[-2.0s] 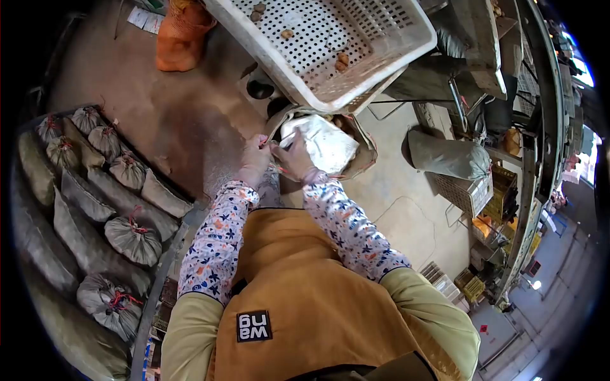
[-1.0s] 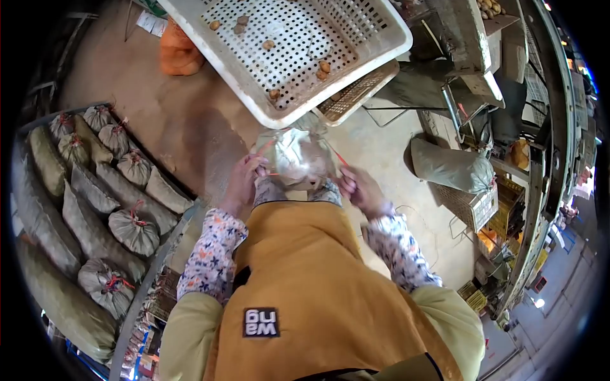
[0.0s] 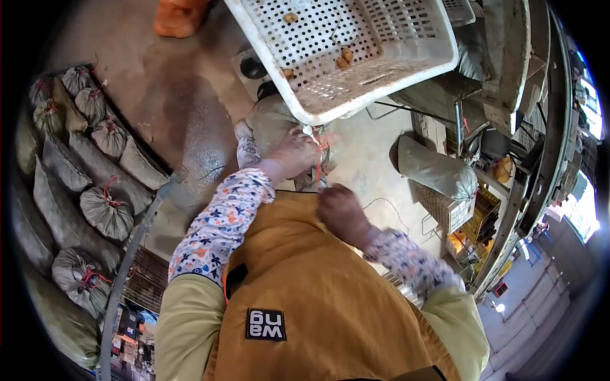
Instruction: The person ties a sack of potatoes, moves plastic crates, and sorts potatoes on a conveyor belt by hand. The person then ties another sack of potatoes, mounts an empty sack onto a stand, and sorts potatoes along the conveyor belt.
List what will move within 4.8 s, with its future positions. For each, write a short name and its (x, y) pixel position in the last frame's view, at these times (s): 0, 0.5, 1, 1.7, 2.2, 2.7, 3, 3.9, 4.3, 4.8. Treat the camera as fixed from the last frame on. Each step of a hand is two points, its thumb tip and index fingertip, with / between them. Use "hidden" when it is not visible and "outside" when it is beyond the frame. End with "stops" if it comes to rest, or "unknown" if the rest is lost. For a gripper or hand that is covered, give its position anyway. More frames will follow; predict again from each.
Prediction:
gray-green woven sack with red drawstring: (286, 129) (284, 137) (279, 138) (280, 139) (290, 152) (278, 137) (278, 129) (278, 126) (277, 124) (297, 135)
left hand: (313, 159)/(311, 153) (306, 162)/(303, 141) (285, 168)/(279, 164) (302, 183)/(298, 185) (313, 171)/(314, 164) (307, 158)/(307, 151) (307, 154)/(304, 143) (297, 139)/(292, 127) (299, 153)/(297, 150) (251, 165)/(246, 164)
right hand: (326, 200)/(326, 197) (306, 168)/(314, 174) (316, 150)/(312, 154) (308, 147)/(315, 159) (313, 151)/(310, 144) (314, 149)/(315, 156) (308, 147)/(307, 139) (309, 149)/(305, 144) (316, 145)/(312, 143) (389, 108)/(378, 94)

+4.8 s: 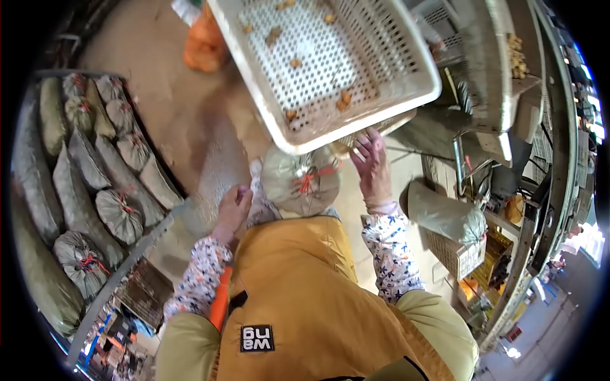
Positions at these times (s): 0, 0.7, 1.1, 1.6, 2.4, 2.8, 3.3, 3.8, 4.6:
white perforated plastic crate: (324, 62) (365, 176) (459, 356) (492, 303) (534, 173) (532, 164) (530, 218) (459, 326) (453, 364)
left hand: (250, 194)/(247, 192) (221, 114)/(231, 107) (352, 276)/(366, 260) (436, 227)/(437, 230) (461, 172)/(470, 181) (465, 179)/(471, 187) (463, 188)/(461, 189) (486, 278)/(489, 278) (470, 344)/(471, 347)
right hand: (370, 143)/(365, 132) (431, 313)/(441, 294) outside (489, 356)/(495, 345) unknown

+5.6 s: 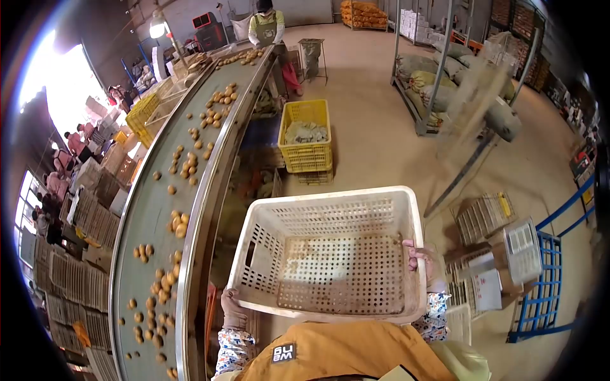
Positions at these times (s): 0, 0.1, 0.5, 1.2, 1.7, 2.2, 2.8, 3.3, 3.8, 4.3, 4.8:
white perforated plastic crate: (329, 259) (330, 222) (334, 115) (379, 68) (360, 44) (360, 37) (344, 28) (332, 36) (294, 38) (257, 44) (227, 51)
left hand: (234, 293)/(236, 286) (241, 261)/(243, 254) (266, 163)/(268, 159) (342, 71)/(338, 71) (333, 51)/(330, 52) (334, 40)/(333, 40) (321, 35)/(321, 36) (306, 59)/(305, 60) (274, 48)/(274, 50) (252, 61)/(253, 62) (222, 60)/(223, 62)
right hand: (414, 251)/(406, 243) (408, 209)/(400, 204) (386, 92)/(380, 95) (418, 67)/(417, 71) (389, 39)/(389, 43) unknown

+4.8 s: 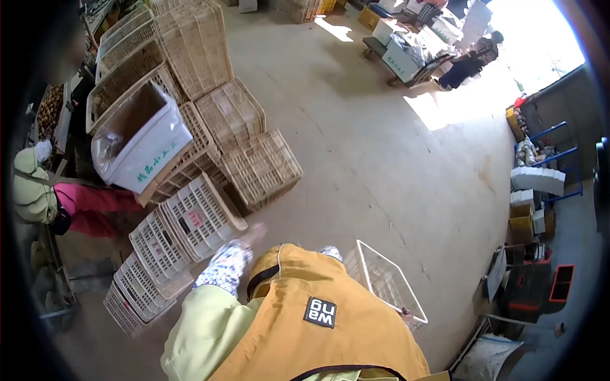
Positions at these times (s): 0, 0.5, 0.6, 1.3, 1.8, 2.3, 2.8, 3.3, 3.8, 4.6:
white perforated plastic crate: (381, 284) (408, 163) (405, 141) outside outside (199, 0) (174, 16) (182, 5) (189, 11) hidden
left hand: (262, 231)/(263, 229) (306, 119)/(302, 122) (293, 134)/(291, 139) (255, 14)/(257, 25) outside (222, 4)/(218, 8) (205, 14)/(202, 19) (238, 7)/(232, 13) (325, 53)/(323, 58) (399, 144)/(396, 143)
right hand: (411, 308)/(408, 309) (428, 166)/(426, 169) (423, 140)/(422, 142) outside outside outside (186, 10)/(184, 11) outside (186, 11)/(184, 11) (278, 203)/(276, 204)

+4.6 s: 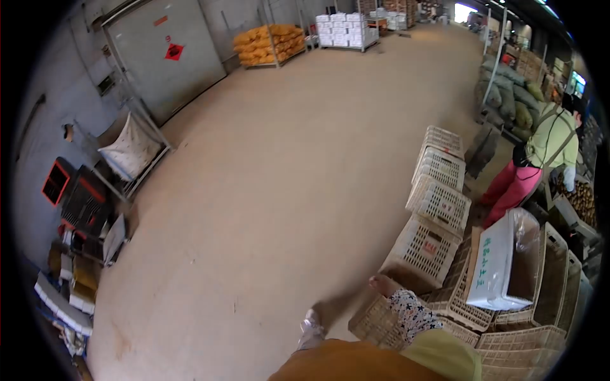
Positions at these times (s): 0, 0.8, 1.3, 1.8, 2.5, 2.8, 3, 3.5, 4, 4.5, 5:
pile of loose potatoes: (578, 198) (578, 198) (578, 198) (578, 198) (578, 198) (578, 198) (578, 198) (578, 198) (578, 198) (578, 198) (585, 210)
left hand: (247, 378)/(251, 380) (291, 181)/(290, 184) (346, 103)/(345, 105) (373, 102)/(372, 104) (458, 81)/(457, 82) (465, 93)/(464, 95) (460, 89)/(459, 90) (530, 129)/(529, 133) (543, 147)/(543, 150) (577, 175)/(581, 179) (576, 190)/(578, 198)
right hand: (372, 287)/(373, 287) (383, 197)/(384, 198) (392, 174)/(392, 178) (434, 122)/(434, 124) (474, 120)/(473, 122) (490, 120)/(491, 127) (490, 120)/(490, 125) (490, 120)/(487, 121) (514, 140)/(511, 141) (567, 179)/(566, 181) (569, 182)/(568, 186)

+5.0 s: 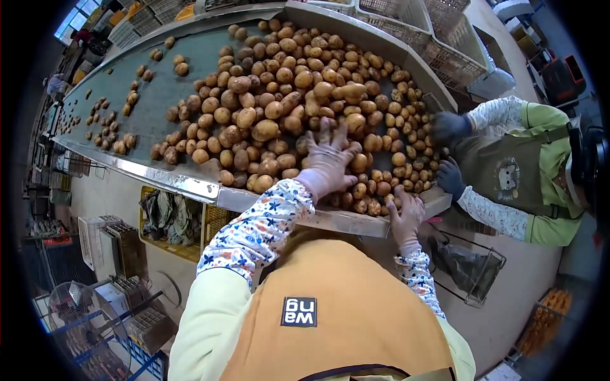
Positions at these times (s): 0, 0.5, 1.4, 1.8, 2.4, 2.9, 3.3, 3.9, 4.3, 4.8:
metal stand with sack of potatoes: hidden hidden hidden hidden hidden hidden hidden (431, 157) (428, 139) (403, 179)
pile of loose potatoes: (305, 114) (307, 109) (290, 89) (301, 89) (252, 93) (242, 92) (278, 89) (316, 125) stops
left hand: (353, 183)/(357, 150) (246, 177)/(234, 152) (307, 189)/(311, 170) (238, 169)/(239, 153) (218, 161)/(211, 135) (263, 186)/(267, 166) (212, 164)/(217, 147) (213, 211)/(208, 192) (309, 328)/(305, 322) (306, 362)/(306, 359)
right hand: (391, 203)/(396, 191) (333, 163)/(338, 134) (301, 109)/(294, 99) (279, 118)/(267, 109) (293, 27)/(309, 8) (300, 124)/(315, 90) (308, 178)/(310, 145) (431, 198)/(435, 185) (428, 170)/(419, 167) (398, 254)/(396, 251)

